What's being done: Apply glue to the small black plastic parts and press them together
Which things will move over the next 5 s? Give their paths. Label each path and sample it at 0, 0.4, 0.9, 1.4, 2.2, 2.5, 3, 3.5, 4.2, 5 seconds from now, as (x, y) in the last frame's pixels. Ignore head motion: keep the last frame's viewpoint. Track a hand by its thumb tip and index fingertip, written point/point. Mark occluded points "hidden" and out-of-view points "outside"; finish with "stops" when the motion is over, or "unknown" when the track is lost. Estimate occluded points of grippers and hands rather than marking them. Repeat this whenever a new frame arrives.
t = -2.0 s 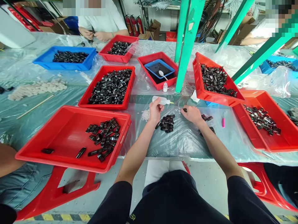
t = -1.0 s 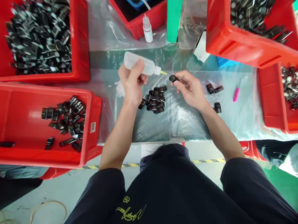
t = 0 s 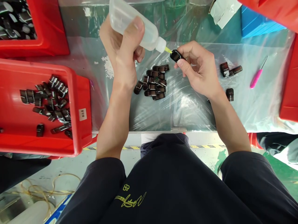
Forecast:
translucent glue bottle with yellow nozzle: (136, 26) (135, 27) (136, 27) (136, 28) (130, 24) (130, 23) (131, 23) (131, 24) (133, 21) (123, 18)
small black plastic part: (176, 56) (176, 57) (177, 57) (175, 59) (176, 54) (178, 54) (179, 55) (179, 55) (180, 53) (167, 83)
left hand: (138, 15)/(138, 33) (129, 12)/(140, 38) (114, 5)/(124, 18) (119, 13)/(120, 30) outside/(120, 17) outside/(121, 15) (113, 7)/(120, 18) (113, 6)/(119, 20) (128, 7)/(139, 34) outside/(125, 32)
right hand: (176, 60)/(174, 61) (176, 61)/(174, 62) (176, 60)/(174, 61) (176, 63)/(173, 61) (180, 57)/(170, 48) (177, 62)/(173, 47) (176, 62)/(174, 48) (176, 61)/(173, 48) (177, 60)/(175, 47) (159, 86)/(155, 80)

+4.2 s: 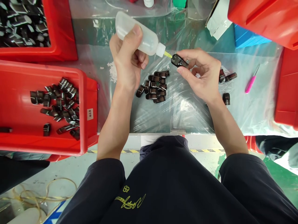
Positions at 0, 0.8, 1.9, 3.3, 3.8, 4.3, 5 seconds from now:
translucent glue bottle with yellow nozzle: (139, 35) (130, 33) (129, 32) (125, 28) (131, 30) (140, 39) (139, 36)
small black plastic part: (179, 62) (167, 87) hidden hidden hidden hidden hidden
small black plastic part: (231, 77) (231, 77) (228, 82) (205, 48) (183, 59) (182, 63) (182, 64)
left hand: (135, 23)/(144, 45) (125, 10)/(131, 43) (120, 5)/(127, 39) (112, 0)/(121, 36) outside/(130, 40) (133, 12)/(137, 42) (130, 5)/(143, 45)
right hand: (176, 68)/(175, 56) (160, 90)/(156, 85) (219, 87)/(217, 76) (194, 44)/(193, 53) (181, 65)/(180, 62) (181, 66)/(177, 66) (182, 68)/(176, 66)

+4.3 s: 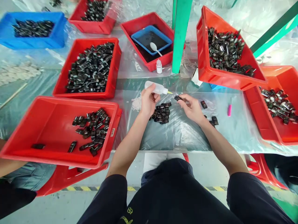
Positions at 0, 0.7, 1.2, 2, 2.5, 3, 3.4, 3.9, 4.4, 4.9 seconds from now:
small black plastic part: (179, 98) (179, 99) (176, 102) (174, 104) (174, 104) (174, 105) (175, 103) (177, 102) stops
left hand: (154, 80)/(154, 90) (156, 80)/(158, 91) (160, 86)/(162, 91) (159, 87)/(159, 94) (159, 88)/(160, 94) (160, 89)/(160, 95) (157, 85)/(160, 91) (159, 84)/(162, 90) (159, 85)/(159, 93) (159, 85)/(159, 93)
right hand: (178, 100)/(176, 100) (179, 101)/(176, 100) (177, 104)/(174, 102) (176, 106)/(173, 104) (175, 107)/(173, 104) (176, 107)/(173, 104) (179, 102)/(173, 101) (177, 105)/(175, 97) stops

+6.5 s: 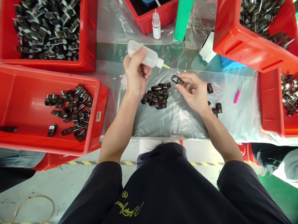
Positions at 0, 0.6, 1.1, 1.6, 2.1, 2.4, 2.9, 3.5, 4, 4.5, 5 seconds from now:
translucent glue bottle with yellow nozzle: (144, 55) (144, 54) (143, 56) (144, 54) (141, 55) (143, 54) (141, 54) (142, 53) (148, 58) (152, 60) (155, 59)
small black plastic part: (210, 88) (210, 88) (208, 88) (203, 91) (193, 101) (195, 94) (188, 75) (188, 69) (179, 77) (177, 79) (176, 81)
left hand: (140, 42)/(147, 60) (142, 38)/(144, 59) (144, 46)/(145, 64) (142, 46)/(142, 65) (141, 41)/(141, 60) (141, 41)/(141, 61) (137, 38)/(139, 60) (139, 40)/(141, 61) (142, 40)/(150, 63) (154, 53)/(154, 63) (160, 57)/(160, 65)
right hand: (175, 85)/(175, 77) (178, 82)/(176, 82) (207, 91)/(210, 89) (200, 84)/(202, 83) (192, 91)/(195, 92) (192, 96)/(193, 95) (184, 75)/(185, 80) (186, 72)/(181, 71) (178, 82)/(175, 80) (177, 84)/(173, 81) (175, 85)/(172, 83)

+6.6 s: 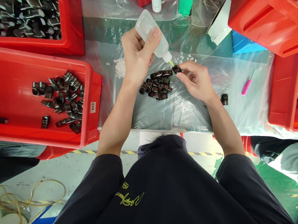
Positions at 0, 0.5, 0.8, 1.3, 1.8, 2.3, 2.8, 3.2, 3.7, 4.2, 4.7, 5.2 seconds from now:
translucent glue bottle with yellow nozzle: (153, 35) (152, 34) (152, 35) (151, 33) (151, 34) (151, 35) (150, 35) (150, 34) (150, 34) (138, 31) (134, 26) (139, 30)
small black plastic part: (177, 70) (176, 69) (177, 69) (179, 66) (181, 65) (182, 65) (182, 65) (182, 65) (182, 65) (171, 82) hidden hidden
left hand: (159, 26)/(157, 50) (160, 25)/(157, 49) (161, 25)/(156, 50) (152, 11)/(154, 48) (148, 6)/(153, 47) (147, 4)/(150, 49) (147, 7)/(150, 48) (148, 9)/(151, 49) (144, 6)/(147, 48) outside/(134, 37) (121, 10)/(130, 37) (124, 12)/(134, 39)
right hand: (176, 74)/(173, 72) (176, 74)/(173, 73) (176, 74)/(173, 73) (185, 66)/(171, 63) (178, 72)/(176, 59) (179, 71)/(178, 58) (180, 70)/(177, 60) (179, 71)/(177, 59) (179, 70)/(178, 60) (167, 86)/(163, 80) (172, 74)/(170, 74) (226, 94)/(220, 87)

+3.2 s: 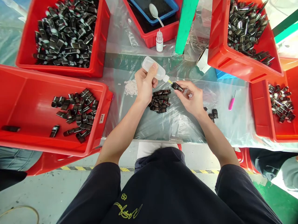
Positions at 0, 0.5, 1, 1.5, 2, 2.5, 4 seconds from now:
translucent glue bottle with yellow nozzle: (155, 69) (155, 69) (146, 66) (144, 63) (147, 65) stops
small black plastic part: (177, 87) (178, 87) (169, 99) hidden hidden hidden hidden
small black plastic part: (205, 109) (205, 109) (205, 109) (205, 109) (205, 109) (201, 108) (196, 79)
left hand: (155, 58)/(155, 77) (152, 55)/(152, 76) (135, 49)/(143, 69) (136, 55)/(140, 70) (138, 56)/(143, 71) (138, 53)/(145, 71) (140, 54)/(145, 71)
right hand: (175, 91)/(174, 83) (175, 91)/(174, 84) (166, 102)/(163, 98) (170, 93)/(168, 93) (214, 109)/(209, 104) (201, 110)/(199, 107) (194, 75)/(189, 79)

